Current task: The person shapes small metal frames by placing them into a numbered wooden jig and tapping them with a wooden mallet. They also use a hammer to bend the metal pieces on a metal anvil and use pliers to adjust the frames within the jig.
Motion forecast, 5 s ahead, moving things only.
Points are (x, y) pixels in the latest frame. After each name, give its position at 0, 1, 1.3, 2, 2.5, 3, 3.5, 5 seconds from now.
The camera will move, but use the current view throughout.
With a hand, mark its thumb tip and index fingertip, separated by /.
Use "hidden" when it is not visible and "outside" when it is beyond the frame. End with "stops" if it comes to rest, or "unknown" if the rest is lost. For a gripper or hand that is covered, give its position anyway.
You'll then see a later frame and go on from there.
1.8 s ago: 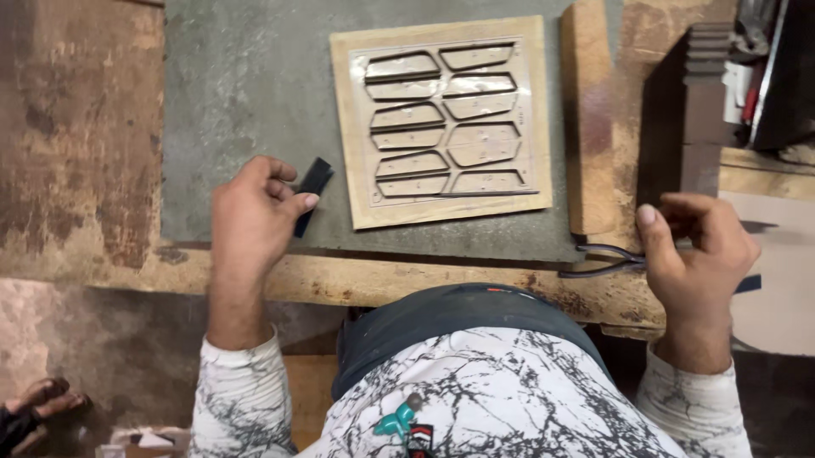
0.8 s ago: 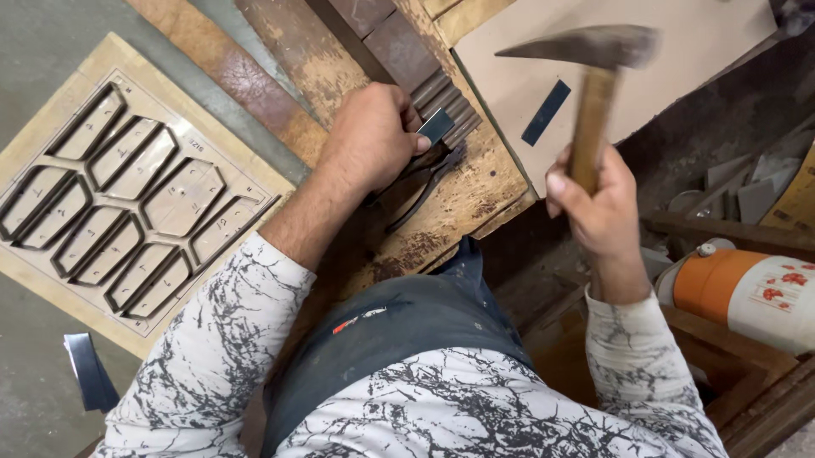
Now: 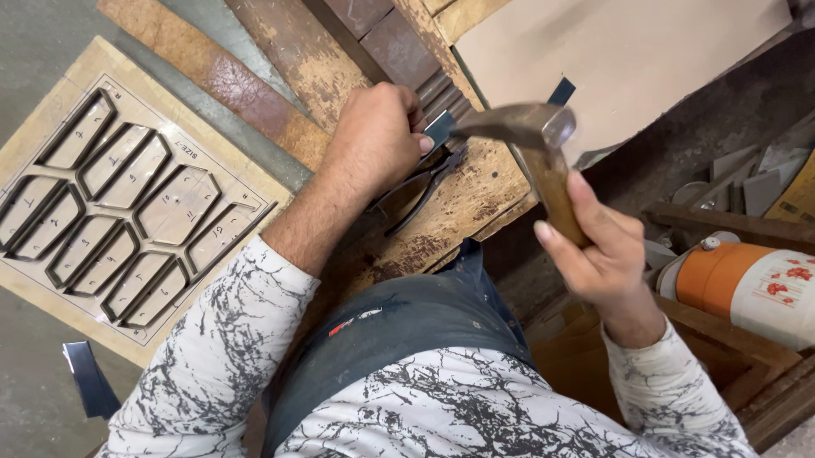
pointed hammer with wooden handle: (548, 169) (585, 152) (580, 156) (578, 176) (577, 151) (501, 132) (349, 253) (349, 253)
long wooden block mallet: (219, 74) (219, 74) (219, 74) (219, 74) (219, 74) (219, 74) (219, 74) (123, 146)
dark blue steel strip: (437, 130) (445, 144) (445, 149) (446, 141) (448, 144) (174, 203) (53, 242) (42, 259)
left hand: (430, 147)/(414, 141) (424, 148)/(403, 140) (435, 167)/(421, 157) (438, 160)/(420, 156) (440, 158)/(423, 149) (191, 233)/(187, 203) (82, 255)/(73, 244) (77, 270)/(94, 265)
right hand: (548, 226)/(587, 175) (560, 223)/(612, 163) (557, 225)/(607, 167) (549, 229)/(595, 181) (561, 213)/(608, 159) (533, 160)/(541, 121) (328, 179)/(325, 146) (78, 266)/outside

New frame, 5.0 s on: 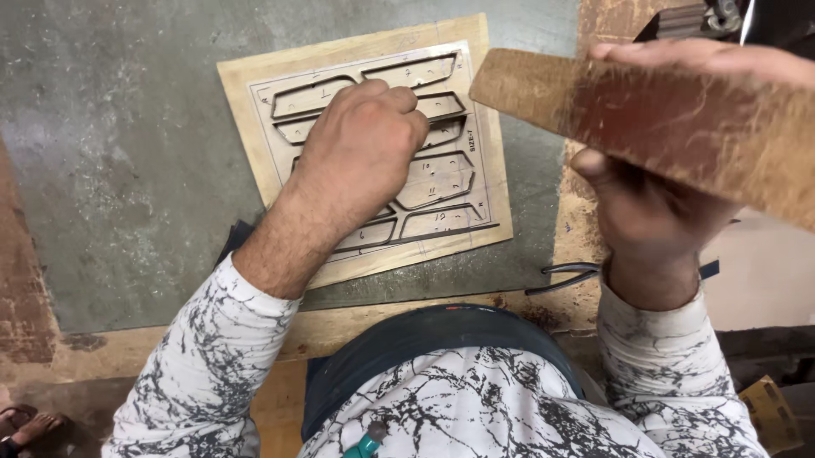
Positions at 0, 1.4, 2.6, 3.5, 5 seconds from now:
long wooden block mallet: (662, 127) (552, 192) (593, 129) (518, 164) (549, 143)
numbered square wooden jig: (369, 150) (372, 166) (373, 162) (372, 157) (375, 133)
dark blue steel strip: (439, 120) (413, 107) stops
left hand: (396, 136)/(402, 142) (336, 184)/(324, 178) (337, 177)/(323, 173) (339, 173)/(325, 169) (217, 201)/(198, 185)
right hand: (560, 158)/(656, 70) (413, 198)/(471, 119) (448, 163)/(486, 90) (404, 194)/(417, 135) (531, 160)/(573, 131)

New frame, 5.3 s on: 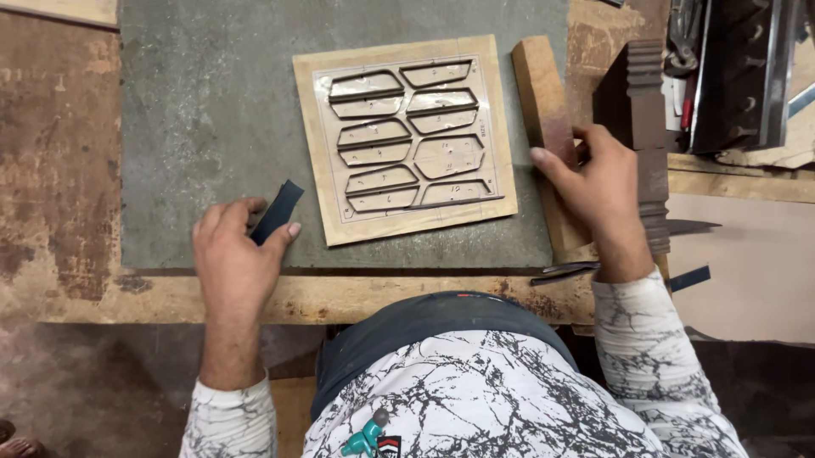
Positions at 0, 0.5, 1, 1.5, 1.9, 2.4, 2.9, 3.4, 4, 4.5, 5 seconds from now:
pointed hammer with wooden handle: (660, 261) (660, 261) (646, 272) (721, 299) (734, 321) (736, 331) (726, 314) (733, 328) (740, 333) (735, 333) (712, 317)
dark blue steel strip: (278, 210) (293, 192) (612, 247) (658, 254) (653, 253) (653, 253) (654, 253) (660, 286) (645, 278) (654, 265) (646, 262)
left hand: (292, 229)/(260, 208) (288, 212)/(270, 199) (559, 265)/(532, 254) (605, 262)/(604, 243) (602, 257)/(598, 240) (602, 257)/(599, 239) (602, 258)/(601, 237) (620, 274)/(626, 254) (590, 268)/(591, 266) (594, 261)/(592, 256) (589, 259)/(589, 254)
right hand: (537, 153)/(575, 131) (626, 226)/(637, 229) (616, 291)/(646, 286) (663, 331)/(666, 322) (678, 361)/(734, 338) (677, 365)/(738, 350) (668, 355)/(722, 336) (673, 367)/(725, 347) (679, 371)/(734, 354) (675, 371)/(733, 354) (656, 357)/(712, 338)

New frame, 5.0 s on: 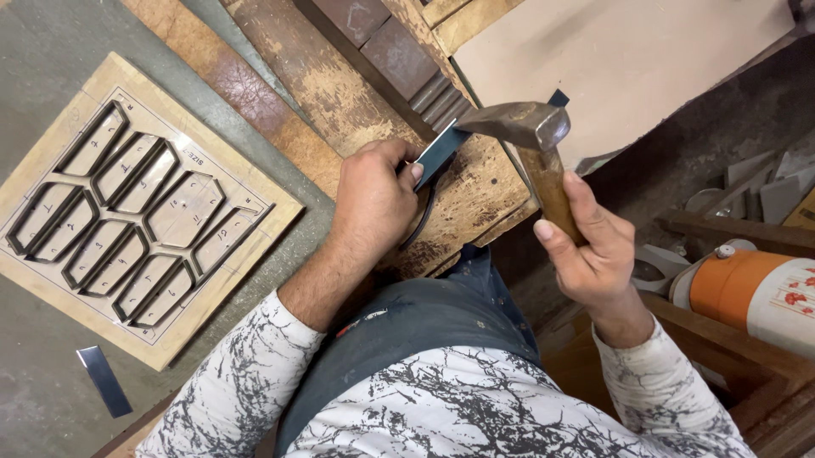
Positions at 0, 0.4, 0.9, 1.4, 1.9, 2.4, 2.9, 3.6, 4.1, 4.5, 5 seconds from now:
pointed hammer with wooden handle: (541, 165) (554, 152) (515, 148) (454, 156) (134, 328) stops
long wooden block mallet: (236, 87) (236, 87) (236, 87) (236, 87) (236, 87) (256, 109) (252, 120) (200, 220) (182, 278) (152, 276) (96, 281)
numbered square wooden jig: (134, 212) (134, 212) (134, 212) (134, 212) (134, 212) (134, 212) (134, 212) (134, 212) (145, 236) stops
dark blue steel strip: (437, 154) (439, 149) (383, 167) (213, 224) (250, 199) (254, 200) (259, 196) (256, 202) (236, 199) stops
left hand: (418, 166)/(417, 158) (419, 167)/(417, 158) (329, 227)/(318, 212) (134, 306)/(119, 299) (140, 275)/(142, 269) (137, 287)/(137, 270) (143, 290)/(149, 268) (145, 288)/(148, 269) (177, 342)/(115, 331) (213, 343)/(127, 323) (207, 344)/(114, 325)
right hand: (543, 225)/(572, 175) (549, 210)/(580, 157) (545, 164)/(562, 122) (515, 156)/(525, 128) (235, 178)/(205, 125) (211, 175)/(223, 120) (180, 209)/(141, 110) (107, 313)/(22, 247) (82, 349)/outside (77, 364)/outside (32, 384)/outside

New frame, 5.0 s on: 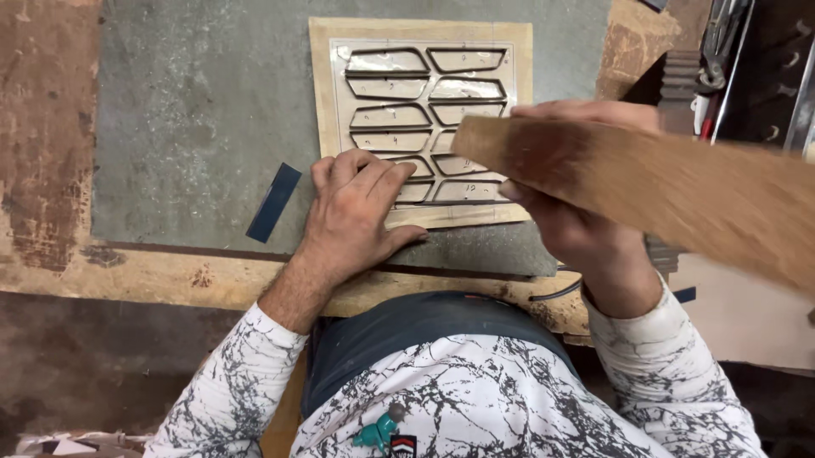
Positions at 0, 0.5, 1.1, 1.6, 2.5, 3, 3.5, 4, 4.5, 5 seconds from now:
long wooden block mallet: (624, 181) (618, 210) (626, 211) (705, 166) (588, 210) (571, 224) (571, 226) (678, 211) (649, 187) (661, 94)
numbered square wooden jig: (424, 123) (424, 124) (423, 128) (424, 121) (426, 105) (419, 104) (417, 105) (429, 109) (431, 112) (424, 108)
left hand: (421, 237)/(410, 167) (425, 237)/(412, 169) (422, 236)/(411, 174) (427, 234)/(413, 173) (433, 227)/(425, 160) (437, 220)/(426, 162) (439, 222)/(423, 164) stops
right hand: (492, 181)/(556, 118) (485, 189)/(529, 125) (498, 185)/(546, 134) (565, 164)/(639, 111) (566, 237)/(612, 195) (554, 255)/(594, 181) (557, 259)/(589, 189) (616, 219)/(699, 159) (535, 181)/(599, 101) (599, 131)/(648, 81)

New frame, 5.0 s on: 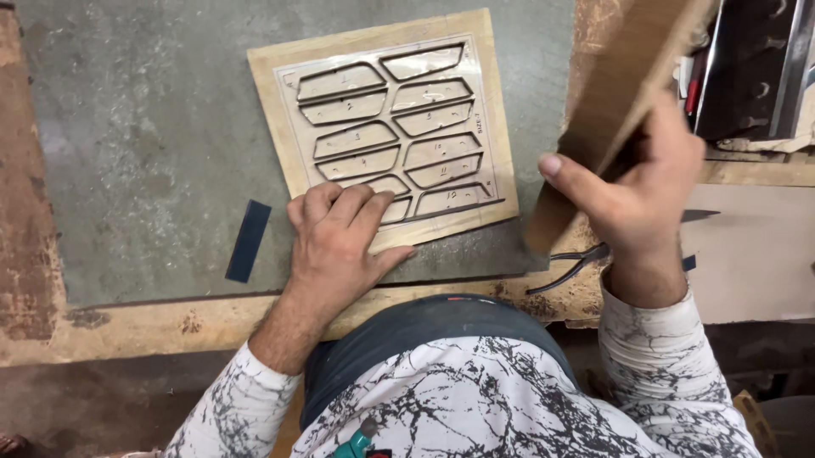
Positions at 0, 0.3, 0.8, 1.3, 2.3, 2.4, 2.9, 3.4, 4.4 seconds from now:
pointed hammer with wooden handle: (690, 216) (690, 216) (690, 216) (690, 216) (690, 216) (690, 216) (695, 270) (755, 316) (764, 317)
long wooden block mallet: (618, 108) (564, 154) (553, 125) stops
numbered square wooden jig: (385, 135) (382, 135) (392, 119) stops
dark blue steel strip: (248, 240) (248, 240) (256, 225) (249, 223) (554, 256) (567, 244) (567, 228) (570, 230) (568, 236)
left hand: (408, 257)/(390, 198) (405, 263)/(386, 203) (264, 227)/(239, 221) (251, 238)/(225, 229) (589, 277)/(585, 249) (606, 265)/(594, 242) (604, 239)/(588, 225) (608, 242)/(591, 229) (615, 256)/(629, 222)
right hand: (554, 156)/(601, 97) (537, 164)/(580, 153) (593, 148)/(620, 142) (591, 174)/(606, 175) (658, 284)/(687, 278) (649, 279)/(690, 274) (653, 293)/(655, 287) (666, 347)/(727, 329) (673, 350)/(735, 331)

